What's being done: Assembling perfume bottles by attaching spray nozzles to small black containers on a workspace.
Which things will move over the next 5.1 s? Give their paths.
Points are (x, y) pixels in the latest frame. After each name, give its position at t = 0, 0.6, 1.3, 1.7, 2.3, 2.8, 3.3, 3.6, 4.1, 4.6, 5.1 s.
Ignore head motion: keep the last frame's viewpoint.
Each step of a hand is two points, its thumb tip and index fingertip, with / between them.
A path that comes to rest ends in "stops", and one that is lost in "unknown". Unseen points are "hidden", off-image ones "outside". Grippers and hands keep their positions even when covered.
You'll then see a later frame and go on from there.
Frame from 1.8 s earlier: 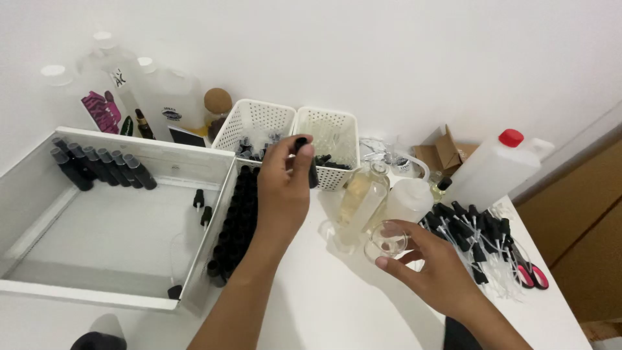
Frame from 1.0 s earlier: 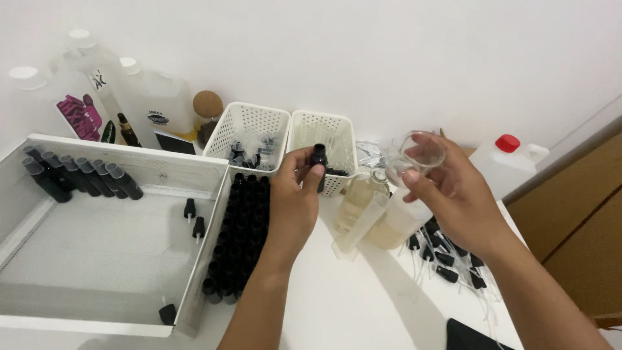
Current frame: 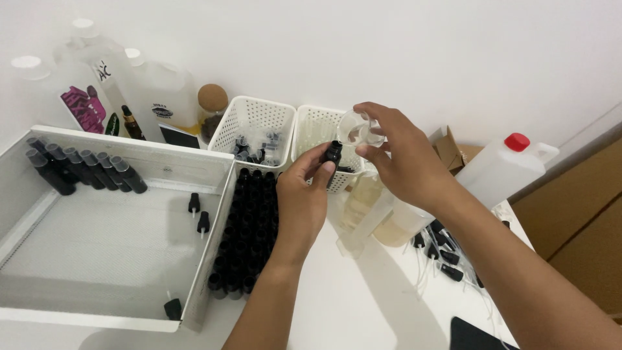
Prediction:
small glass beaker: (359, 130) (351, 132) (351, 134) (353, 135) (353, 135) (353, 135) (351, 136) (350, 136) (347, 135) stops
right hand: (360, 148)/(358, 108) (358, 148)/(350, 109) (359, 149)/(349, 110) (360, 150)/(352, 113) (360, 150)/(352, 112) (362, 150)/(352, 112) (361, 150)/(350, 113) (361, 151)/(348, 113) (360, 151)/(346, 114) stops

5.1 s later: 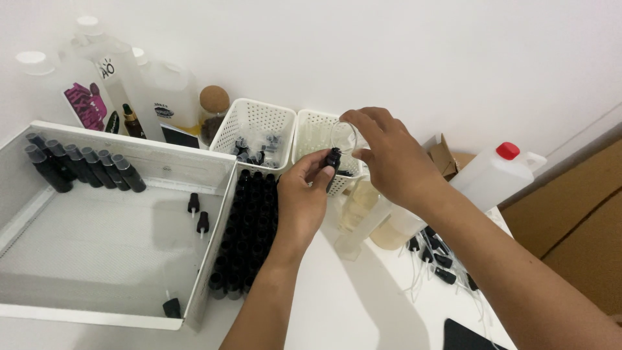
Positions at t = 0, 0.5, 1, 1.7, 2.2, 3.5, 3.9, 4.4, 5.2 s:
small black bottle: (331, 164) (331, 164) (330, 164) (329, 163) (329, 164) (316, 160) (318, 160) (324, 162) (329, 159)
small glass beaker: (346, 138) (346, 138) (343, 137) (341, 137) (340, 138) (430, 169) (397, 271) (385, 272) (385, 272)
left hand: (330, 168)/(331, 150) (330, 169)/(330, 150) (331, 169)/(331, 150) (329, 168)/(329, 149) (328, 168)/(328, 150) (314, 160)/(313, 141) (316, 158)/(312, 141) (323, 161)/(316, 144) (332, 165)/(327, 147)
right hand: (360, 153)/(345, 120) (360, 154)/(344, 122) (360, 154)/(342, 121) (359, 154)/(340, 121) (363, 155)/(337, 122) (401, 188)/(456, 147) (389, 281)/(405, 263) (425, 278)/(435, 261) (531, 208)/(562, 200)

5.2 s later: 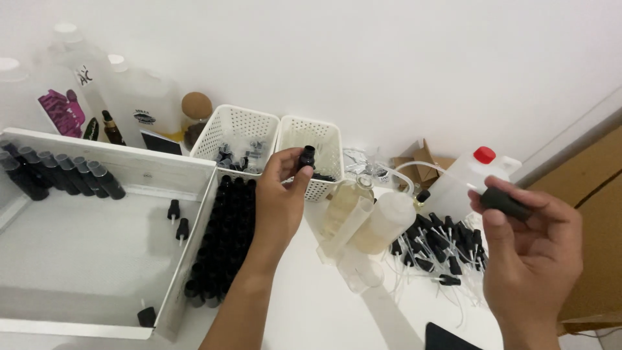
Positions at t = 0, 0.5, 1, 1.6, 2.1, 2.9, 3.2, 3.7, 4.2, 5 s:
small black bottle: (305, 164) (313, 165) (309, 171) (295, 173) (300, 171) (299, 168) (307, 168) (316, 192) (323, 170) (317, 157)
black spray nozzle with tube: (503, 203) (397, 166) (361, 154) (326, 149) (329, 150) (312, 142) (316, 138) (328, 146) (337, 143) (311, 128)
left hand: (308, 170)/(303, 152) (316, 173)/(312, 155) (320, 172)/(321, 155) (321, 168)/(307, 150) (315, 173)/(311, 154) (299, 162)/(314, 156) (312, 166)/(323, 158) (316, 176)/(331, 183) (331, 178)/(326, 156) (322, 164)/(323, 154)
right hand: (495, 210)/(523, 202) (394, 175)/(407, 161) (358, 164)/(357, 146) (310, 143)/(331, 173) (310, 138)/(348, 170) (309, 157)/(307, 157) (317, 141)/(300, 132) (322, 148)/(297, 148) (316, 141)/(307, 155) (332, 185)/(318, 165)

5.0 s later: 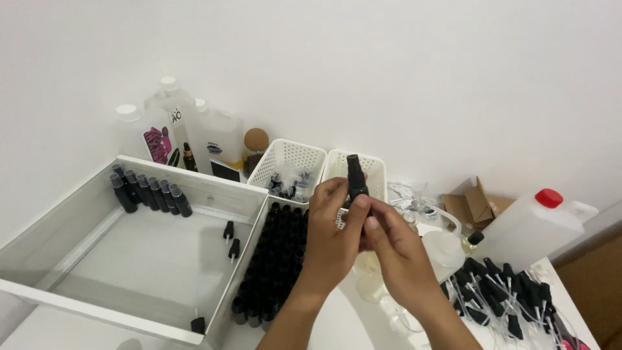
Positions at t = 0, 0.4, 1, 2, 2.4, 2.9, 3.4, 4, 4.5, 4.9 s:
small black bottle: (358, 192) (409, 209) (443, 207) (430, 206) (407, 217) (397, 215) (390, 217) (254, 208) (185, 204) (196, 206)
black spray nozzle with tube: (354, 165) (403, 173) (442, 166) (427, 164) (403, 178) (395, 185) (388, 190) (256, 191) (190, 192) hidden
small clear cap: hidden hidden hidden hidden (363, 148) (399, 174) (392, 181) (254, 186) (192, 188) hidden
left hand: (361, 199)/(364, 190) (329, 175)/(324, 163) (281, 178)/(284, 174) (309, 150)/(306, 150) (351, 133)/(346, 141) (374, 158)/(380, 161) (374, 158)/(387, 180) (277, 136)/(285, 154) (198, 197)/(185, 201) (192, 201)/(195, 192)
right hand: (371, 220)/(359, 199) (404, 224)/(422, 223) (434, 219)/(442, 211) (425, 217)/(425, 208) (403, 226)/(399, 210) (384, 226)/(394, 214) (371, 232)/(396, 219) (430, 225)/(437, 210) (466, 225)/(470, 216) (471, 224)/(473, 216)

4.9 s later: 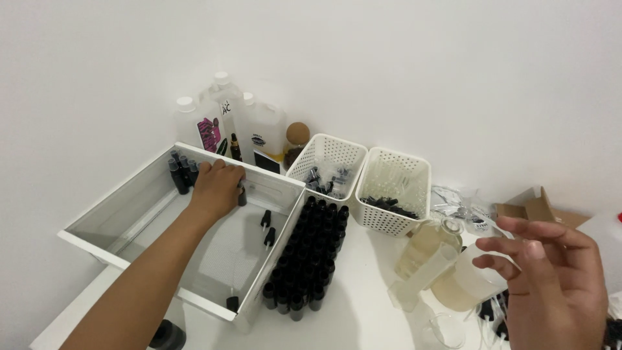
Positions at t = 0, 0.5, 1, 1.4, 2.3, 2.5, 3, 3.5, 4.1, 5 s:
plastic graduated cylinder: (426, 275) (426, 275) (426, 275) (426, 275) (426, 275) (426, 275) (426, 275) (426, 275) (404, 267) (393, 250)
left hand: (236, 189)/(239, 181) (230, 190)/(235, 176) (222, 191)/(236, 173) (217, 184)/(232, 183) (215, 180)/(231, 180) (218, 180)/(232, 180) (201, 176)/(229, 169) (393, 300)/(391, 268) (395, 293)/(387, 281) (381, 281)/(375, 262)
right hand: (529, 242)/(531, 233) (527, 246)/(527, 234) (520, 247)/(519, 237) (514, 245)/(512, 236) (500, 242)/(498, 232) (498, 240)/(497, 232) (513, 240)/(510, 231) (554, 253)/(553, 244) (492, 281)/(490, 269) (419, 277)/(453, 245)

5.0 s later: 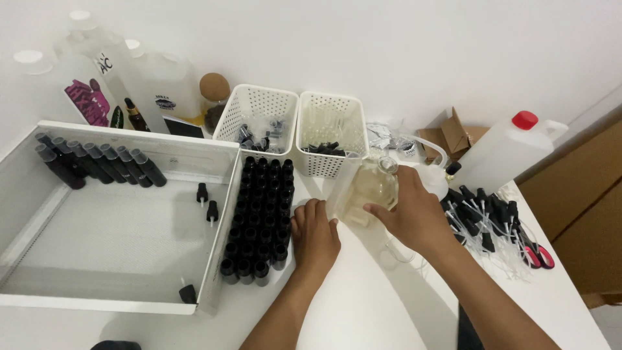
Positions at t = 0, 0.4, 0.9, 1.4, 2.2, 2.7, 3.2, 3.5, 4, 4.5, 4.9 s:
glass bottle of yellowish liquid: (370, 192) (369, 202) (371, 203) (407, 204) (400, 206) (402, 205) stops
right hand: (371, 208)/(395, 171) (364, 218)/(390, 176) (357, 218)/(391, 184) (394, 212)/(446, 154) (377, 214)/(377, 162) (382, 209)/(376, 158) stops

